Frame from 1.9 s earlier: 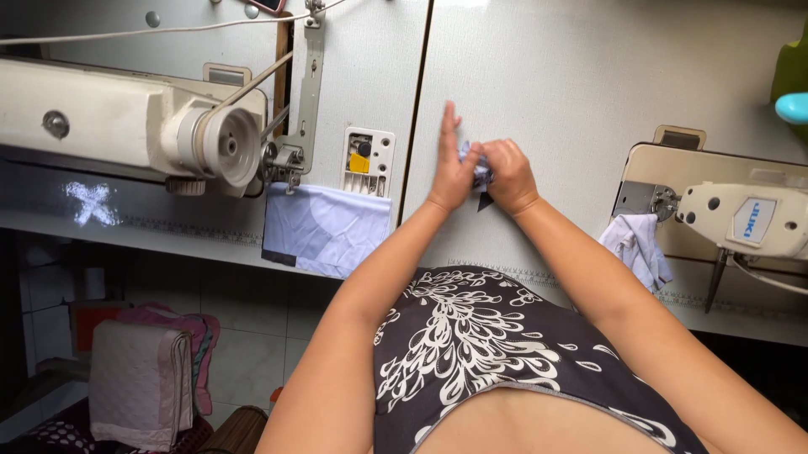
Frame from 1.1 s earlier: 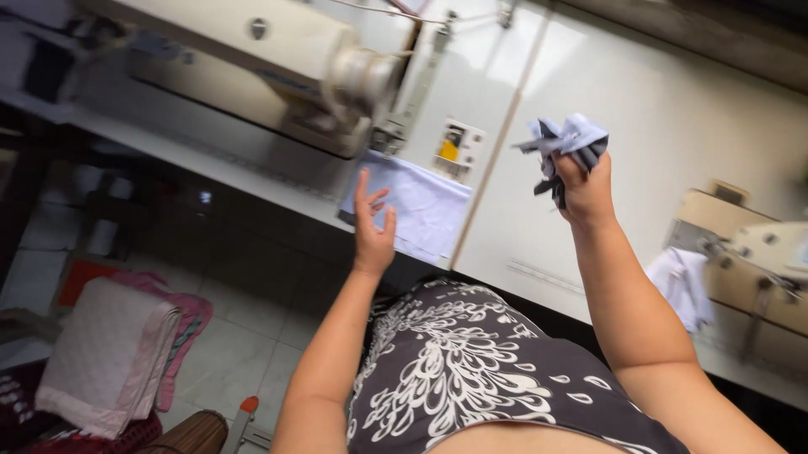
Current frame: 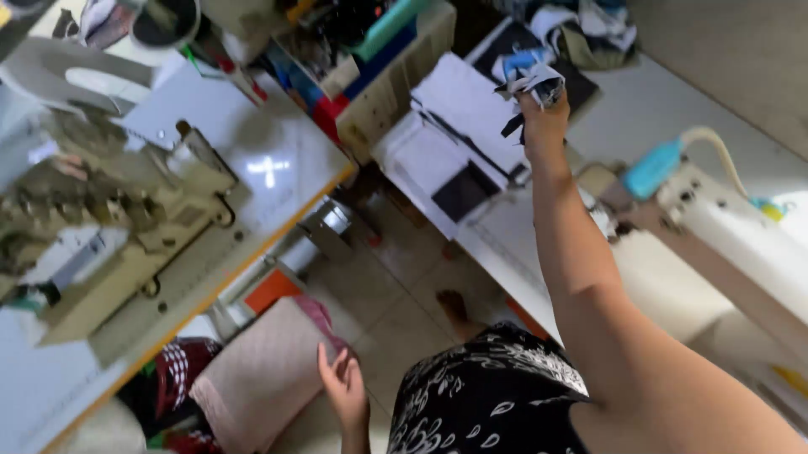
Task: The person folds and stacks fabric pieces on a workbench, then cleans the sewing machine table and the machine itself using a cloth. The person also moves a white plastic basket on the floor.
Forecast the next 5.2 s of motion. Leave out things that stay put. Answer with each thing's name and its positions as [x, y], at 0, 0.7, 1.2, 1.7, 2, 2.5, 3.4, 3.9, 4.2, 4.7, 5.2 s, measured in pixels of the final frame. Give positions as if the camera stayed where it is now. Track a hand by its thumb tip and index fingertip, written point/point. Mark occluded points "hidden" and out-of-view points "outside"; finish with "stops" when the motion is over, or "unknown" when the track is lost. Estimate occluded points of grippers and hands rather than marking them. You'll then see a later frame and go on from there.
bunch of fabric scraps: [533, 92] [520, 58] [537, 71] stops
flat lavender fabric panel with dark trim: outside outside outside outside outside outside [624, 333] [439, 203] [453, 184] stops
left hand: [352, 360]/[321, 344] [338, 293]/[324, 264] [343, 252]/[349, 215] [519, 320]/[555, 302] [674, 430]/[720, 440] outside [564, 298]/[597, 297] [416, 146]/[418, 143] [434, 124]/[434, 124] [439, 125]/[429, 104] [434, 122]/[423, 103]
right hand: [522, 88]/[534, 76] [504, 64]/[523, 34] [525, 148]/[531, 117] outside outside outside [698, 369]/[692, 361] [490, 195]/[488, 195] [492, 170]/[493, 167] [497, 169]/[509, 165] [499, 168]/[510, 164]

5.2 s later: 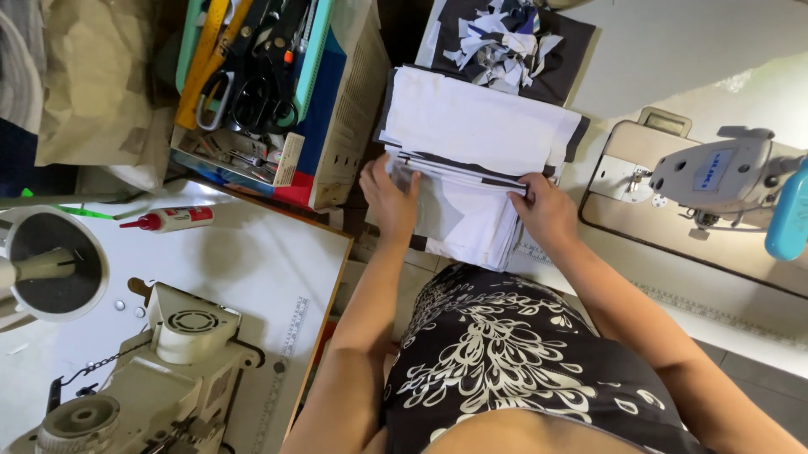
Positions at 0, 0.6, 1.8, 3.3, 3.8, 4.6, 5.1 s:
left hand: [416, 176]/[395, 164] [460, 215]/[455, 178] outside outside outside outside outside
right hand: [513, 197]/[523, 188] [505, 216]/[498, 198] outside outside outside outside outside

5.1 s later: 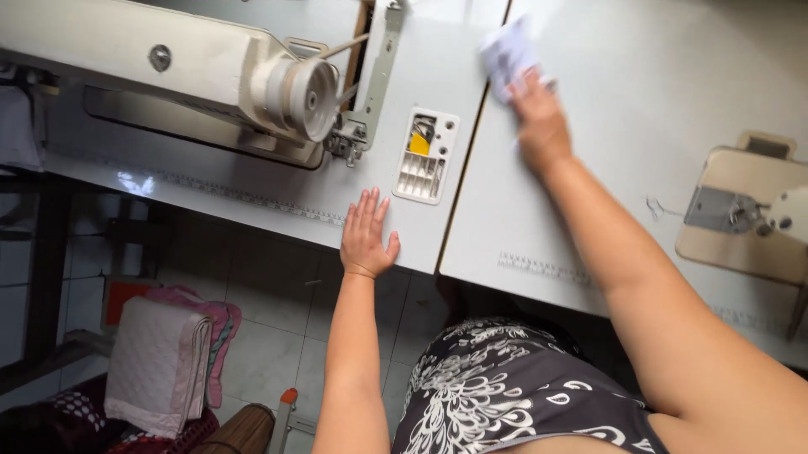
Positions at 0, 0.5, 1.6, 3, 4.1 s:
crumpled pale lavender cloth: [510, 58] [664, 150] outside outside outside
metal scissors: [799, 299] [799, 299] [799, 299] outside outside
left hand: [394, 236]/[388, 200] [393, 236]/[388, 202] [727, 289]/[740, 281] [795, 320]/outside outside
right hand: [520, 112]/[502, 95] [633, 209]/[633, 177] outside outside outside

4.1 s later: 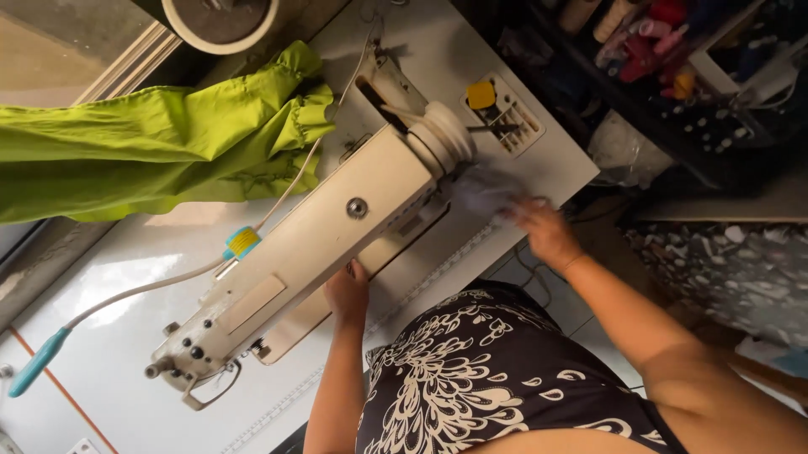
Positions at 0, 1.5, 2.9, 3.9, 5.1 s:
metal scissors: [350, 269] [378, 281] [466, 233] [447, 239] [468, 300]
left hand: [350, 265]/[355, 279] [383, 301]/[375, 278] [448, 255]/[458, 234] [436, 268]/[438, 249] [451, 330]/[457, 314]
right hand: [521, 217]/[502, 210] [509, 136]/[510, 128] [498, 203]/[491, 190] [413, 64]/[414, 68] [458, 132]/[456, 126]

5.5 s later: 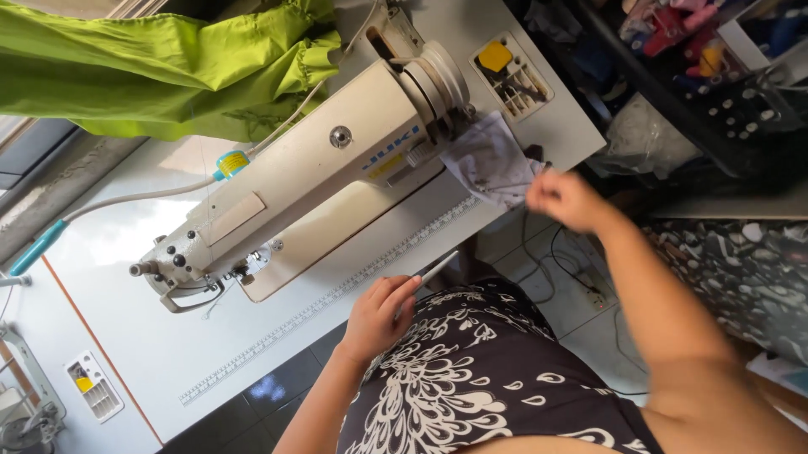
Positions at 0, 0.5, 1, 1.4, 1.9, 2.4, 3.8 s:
crumpled pale lavender cloth: [492, 160] [482, 158] [482, 98] [449, 206] [422, 204] [310, 248] [451, 194]
metal scissors: [432, 270] [442, 281] [449, 257] [456, 247] [430, 282] [335, 353] [278, 319]
left hand: [412, 298]/[420, 277] [420, 306]/[428, 285] [433, 289]/[434, 266] [447, 281]/[444, 259] [432, 314]/[423, 296] [344, 381]/[332, 366] [292, 329]/[285, 310]
right hand: [527, 207]/[530, 209] [482, 207]/[482, 183] [494, 132]/[481, 126] [467, 202]/[451, 203] [429, 197]/[408, 199] [333, 281]/[311, 254] [466, 233]/[446, 216]

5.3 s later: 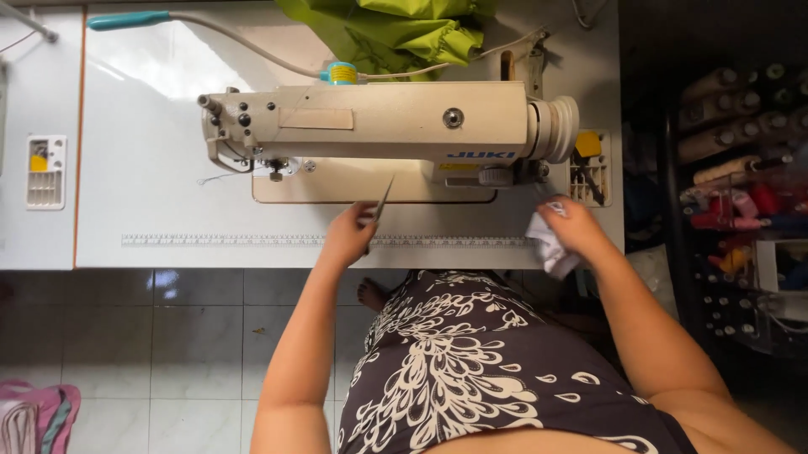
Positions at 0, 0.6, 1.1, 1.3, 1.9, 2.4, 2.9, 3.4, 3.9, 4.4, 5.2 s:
crumpled pale lavender cloth: [550, 241] [508, 256] [327, 291] [254, 316] [86, 353] outside outside outside outside outside outside
metal scissors: [379, 211] [408, 186] hidden hidden hidden hidden hidden hidden hidden hidden hidden
left hand: [379, 225]/[378, 207] [400, 208]/[393, 178] [243, 329]/[206, 314] [204, 378]/[167, 366] [168, 453]/[164, 453] outside outside outside outside outside outside
right hand: [530, 216]/[534, 210] [489, 237]/[487, 228] [310, 272]/[293, 270] [236, 306]/[219, 298] [68, 362]/[48, 362] outside outside outside outside [83, 430]/[88, 438] outside

